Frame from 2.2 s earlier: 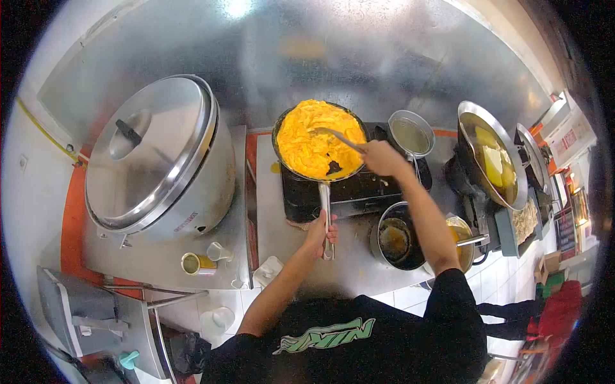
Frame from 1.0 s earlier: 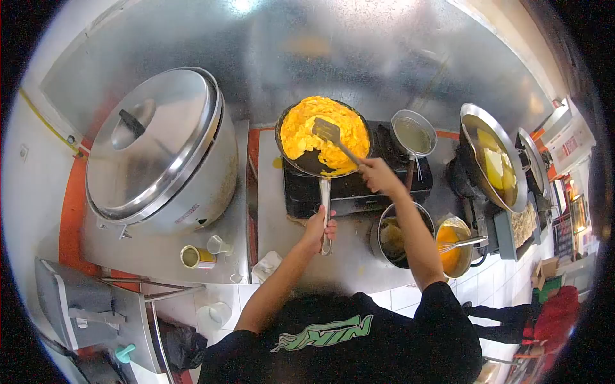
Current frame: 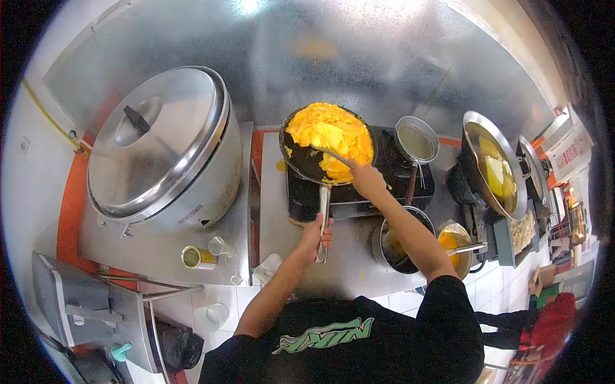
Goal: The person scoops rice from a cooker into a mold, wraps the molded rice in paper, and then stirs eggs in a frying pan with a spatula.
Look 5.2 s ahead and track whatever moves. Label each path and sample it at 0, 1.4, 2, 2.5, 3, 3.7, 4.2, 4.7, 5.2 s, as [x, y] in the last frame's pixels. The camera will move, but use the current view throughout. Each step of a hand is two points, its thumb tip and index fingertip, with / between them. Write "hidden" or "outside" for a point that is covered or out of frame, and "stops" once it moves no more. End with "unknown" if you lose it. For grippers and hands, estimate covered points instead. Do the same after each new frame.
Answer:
gray-brown slotted spatula: [337, 157] [365, 163] [376, 145] [358, 150] [366, 130] [367, 139] [372, 124] [340, 124] [342, 147]
yellow scrambled eggs: [332, 138] [330, 143] [331, 143] [331, 143] [329, 144] [328, 146] [329, 147] stops
left hand: [319, 212]/[332, 221] [320, 212]/[332, 221] [318, 211]/[327, 222] [317, 211]/[325, 221] [309, 212]/[314, 222] [307, 211]/[313, 221] [302, 211]/[307, 222] [297, 210]/[301, 220] [297, 211]/[303, 221]
right hand: [354, 172]/[353, 162] [385, 180]/[387, 189] [379, 149]/[376, 156] [374, 172]/[375, 171] [369, 133]/[369, 142] [386, 168]/[385, 155] [385, 135]/[383, 132] [366, 132]/[359, 124] [354, 163]/[353, 158]

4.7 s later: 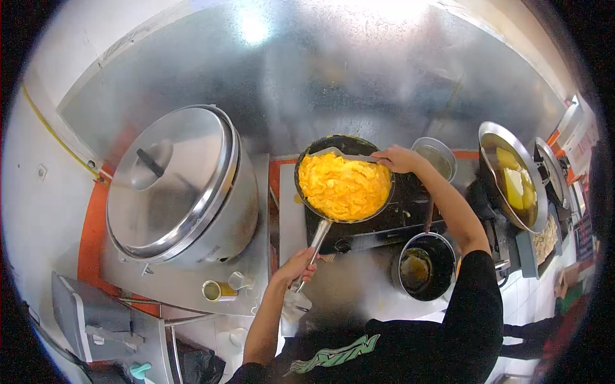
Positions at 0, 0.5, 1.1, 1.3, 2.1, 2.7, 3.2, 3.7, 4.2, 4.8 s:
black frying pan with steel handle: [345, 180] [345, 183] [344, 184] [345, 184] [341, 185] [332, 187] [331, 183] [330, 181] [334, 182] [339, 184]
gray-brown slotted spatula: [353, 157] [355, 182] [408, 214] [386, 204] [386, 149] [390, 197] [367, 205] [371, 195] [357, 181] [383, 183]
yellow scrambled eggs: [344, 186] [344, 186] [343, 192] [341, 185] [341, 183] [334, 185] [327, 186] [327, 183] [329, 186] [333, 189]
left hand: [312, 248]/[317, 257] [313, 249]/[318, 259] [315, 249]/[319, 259] [315, 248]/[319, 257] [316, 249]/[320, 259] [315, 248]/[321, 258] [328, 250]/[335, 258] [329, 251]/[336, 258] [326, 250]/[332, 258] [325, 249]/[330, 258]
right hand: [379, 163]/[371, 155] [368, 198]/[367, 192] [433, 223]/[428, 221] [409, 219]/[400, 205] [406, 164]/[402, 158] [404, 215]/[409, 216] [376, 227]/[375, 212] [357, 206]/[359, 192] [375, 205]/[365, 185] [406, 200]/[396, 189]

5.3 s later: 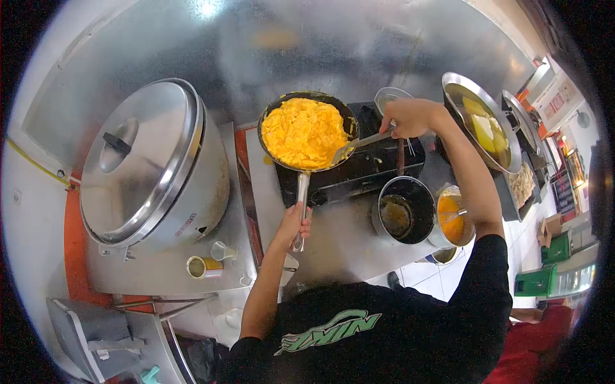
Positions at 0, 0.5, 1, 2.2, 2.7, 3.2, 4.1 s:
black frying pan with steel handle: [308, 132] [307, 132] [307, 133] [318, 137] [306, 140] [296, 143] [292, 141]
gray-brown slotted spatula: [365, 141] [342, 129] [361, 129] [353, 164] [321, 159] [349, 147] [291, 162]
yellow scrambled eggs: [304, 133] [300, 131] [303, 134] [330, 140] [303, 134] [295, 138] [289, 139]
right hand: [398, 138]/[386, 134] [364, 147]/[357, 137] [390, 140]/[381, 132] [376, 165]/[373, 162] [332, 177]/[327, 165] [369, 153]/[365, 152] [315, 174]/[303, 163]

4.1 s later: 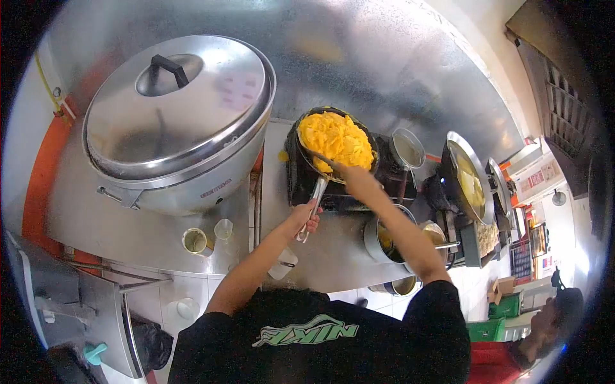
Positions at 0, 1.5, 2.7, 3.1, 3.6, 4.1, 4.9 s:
black frying pan with steel handle: [335, 145] [344, 146] [348, 147] [344, 145] [342, 147] [339, 149] [344, 149]
gray-brown slotted spatula: [329, 162] [387, 156] [379, 152] [361, 138] [349, 141] [380, 195] [376, 158]
yellow scrambled eggs: [334, 142] [342, 146] [338, 149] [340, 150] [337, 149] [339, 148] [347, 149]
left hand: [314, 198]/[319, 211] [305, 196]/[308, 208] [305, 193]/[304, 206] [303, 194]/[303, 206] [302, 193]/[301, 205] [308, 202]/[309, 214] [309, 201]/[311, 213]
right hand: [348, 179]/[339, 166] [390, 171]/[386, 169] [382, 166]/[381, 170] [373, 150]/[370, 145] [361, 159]/[359, 151] [401, 216]/[396, 203] [391, 179]/[387, 168]

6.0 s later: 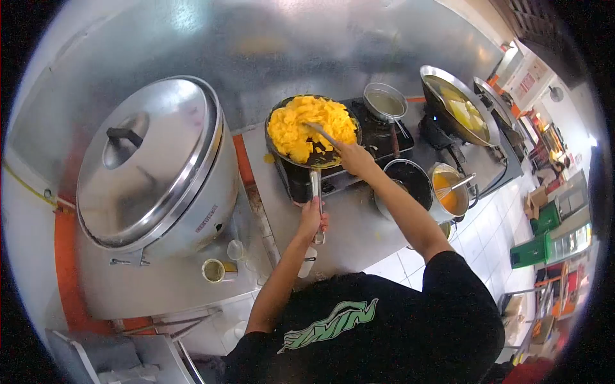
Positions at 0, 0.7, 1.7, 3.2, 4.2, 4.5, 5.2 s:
gray-brown slotted spatula: [328, 137] [345, 134] [346, 137] [352, 128] [345, 97] [354, 96] [360, 111]
left hand: [315, 196]/[322, 204] [314, 196]/[321, 205] [313, 196]/[319, 204] [314, 196]/[319, 205] [301, 199]/[307, 208] [298, 196]/[305, 206] [307, 195]/[313, 203]
right hand: [343, 155]/[338, 145] [365, 148]/[358, 141] [359, 149]/[356, 144] [361, 139]/[360, 143] [366, 106]/[359, 99] [383, 100]/[374, 93] [382, 129]/[373, 114]

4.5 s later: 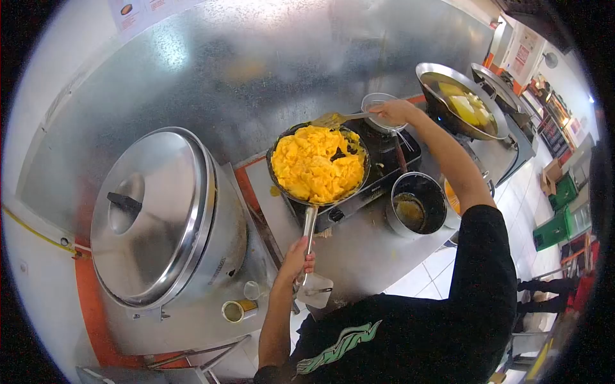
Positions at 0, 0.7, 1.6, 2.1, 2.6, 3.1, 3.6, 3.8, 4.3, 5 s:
gray-brown slotted spatula: [350, 117] [358, 134] [358, 153] [340, 143] [330, 140] [333, 170] [365, 163] [355, 187] [337, 153] [326, 182]
left hand: [304, 237]/[312, 245] [314, 233]/[321, 239] [335, 234]/[343, 238] [321, 233]/[329, 240] [309, 233]/[315, 241] [307, 232]/[317, 241] [319, 227]/[328, 235] [325, 225]/[334, 232] [326, 225]/[334, 231] [331, 225]/[339, 232]
right hand: [380, 116]/[370, 111] [384, 149]/[372, 135] [371, 174]/[370, 160] [372, 158]/[362, 146] [354, 147]/[344, 137] [351, 188]/[334, 167] [403, 168]/[391, 160] [384, 195]/[373, 187] [360, 170]/[354, 162] [353, 203]/[346, 190]

